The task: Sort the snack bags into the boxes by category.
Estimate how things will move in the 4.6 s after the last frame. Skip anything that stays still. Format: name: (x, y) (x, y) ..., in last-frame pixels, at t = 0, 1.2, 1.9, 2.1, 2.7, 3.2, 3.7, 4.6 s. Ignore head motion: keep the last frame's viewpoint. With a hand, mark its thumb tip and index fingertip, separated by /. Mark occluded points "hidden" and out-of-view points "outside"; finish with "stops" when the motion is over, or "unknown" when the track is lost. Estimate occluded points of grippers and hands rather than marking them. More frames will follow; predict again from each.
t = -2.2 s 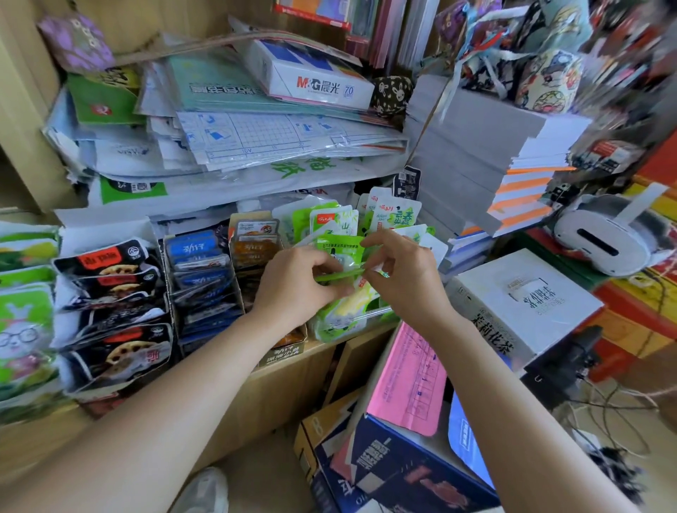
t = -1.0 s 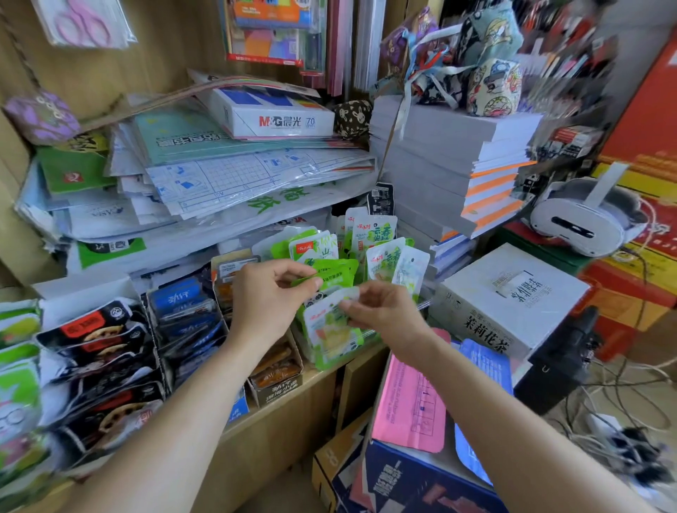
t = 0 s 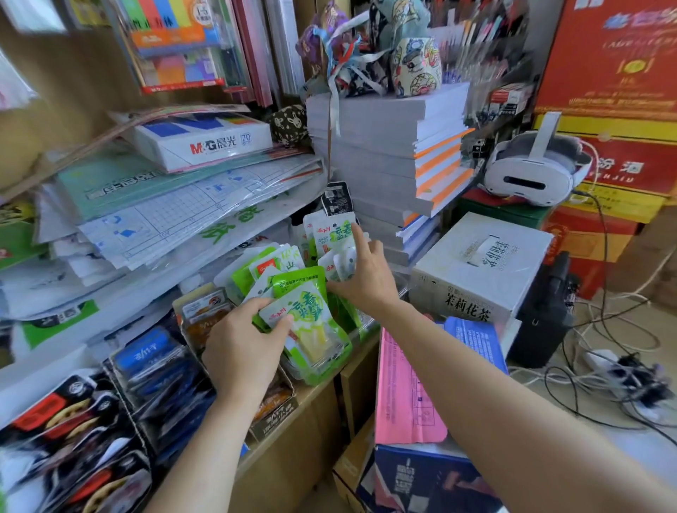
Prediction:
white and green bamboo shoot snack bag: (306, 327) (314, 328) (317, 329) (319, 326) (322, 331) (322, 345) (322, 332) (328, 317)
white and green snack pouch: hidden hidden (280, 279) (275, 280) (291, 276) (286, 278) (297, 297) hidden
left hand: (285, 311)/(270, 302) (294, 304)/(256, 271) (261, 281)/(277, 285) (248, 270)/(256, 302) (282, 281)/(299, 283) (282, 289)/(293, 309) (282, 264)/(277, 239) (328, 232)/(329, 219)
right hand: (322, 284)/(354, 223) (294, 318)/(292, 289) (293, 316)/(289, 260) (298, 313)/(293, 259) (311, 308)/(301, 282) (316, 308)/(297, 266) (319, 318)/(305, 295) (337, 276)/(347, 228)

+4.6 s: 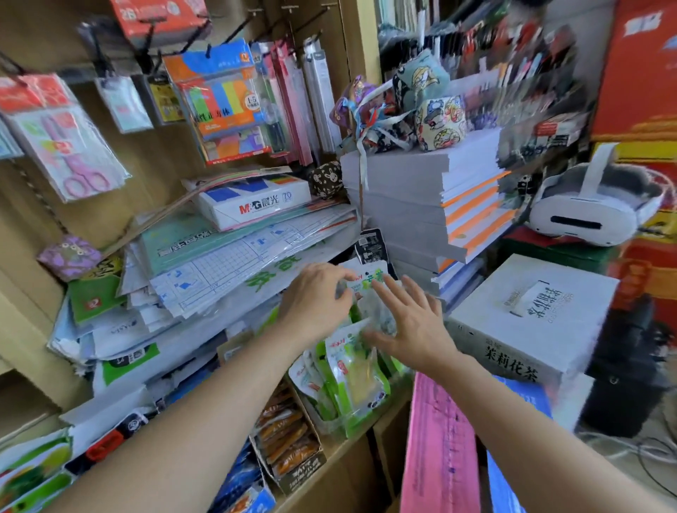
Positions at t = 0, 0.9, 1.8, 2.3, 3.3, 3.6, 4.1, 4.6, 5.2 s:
white and green bamboo shoot snack bag: (357, 371) (357, 371) (357, 371) (357, 371) (344, 370) (335, 384) (343, 377) (333, 379) (339, 381)
white and silver snack bag: (387, 320) (419, 346) (413, 342) (411, 325) (386, 322) stops
left hand: (353, 285)/(356, 271) (398, 299)/(387, 279) (396, 300)/(368, 293) (348, 331)/(337, 336) (285, 366)/(280, 365) (291, 344)/(284, 347) (308, 358)/(310, 355) (298, 355)/(274, 332) (267, 332)/(262, 330)
right hand: (363, 327)/(375, 278) (425, 352)/(416, 335) (401, 346)/(406, 321) (398, 346)/(406, 307) (333, 351)/(346, 303) (328, 352)/(320, 338) (329, 355)/(349, 301) (325, 356)/(323, 304) (318, 360)/(313, 328)

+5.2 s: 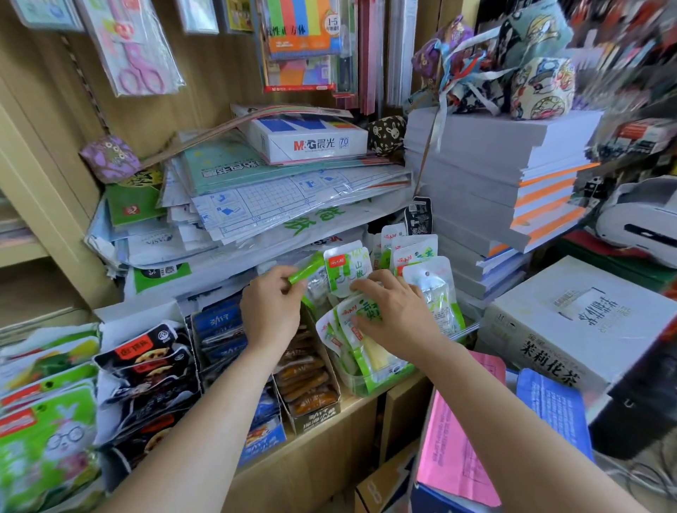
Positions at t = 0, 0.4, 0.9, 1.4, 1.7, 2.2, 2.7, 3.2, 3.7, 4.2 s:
green snack bag with clear window: (312, 281) (323, 279) (320, 290) (320, 278) (321, 271) (314, 276) stops
left hand: (305, 276)/(300, 273) (328, 275)/(332, 275) (337, 273)/(333, 270) (327, 281)/(325, 291) (321, 289)/(316, 279) (321, 318)/(331, 324) (326, 358)/(325, 330) (321, 393)/(335, 382) (292, 438)/(308, 409) (264, 505)/(269, 421)
right hand: (352, 315)/(352, 283) (345, 318)/(353, 236) (346, 319)/(338, 269) (355, 303)/(357, 259) (355, 309)/(376, 265) (370, 332)/(378, 295) (376, 351)/(397, 298) (368, 374)/(394, 319) (380, 383)/(383, 340) (332, 442)/(334, 384)

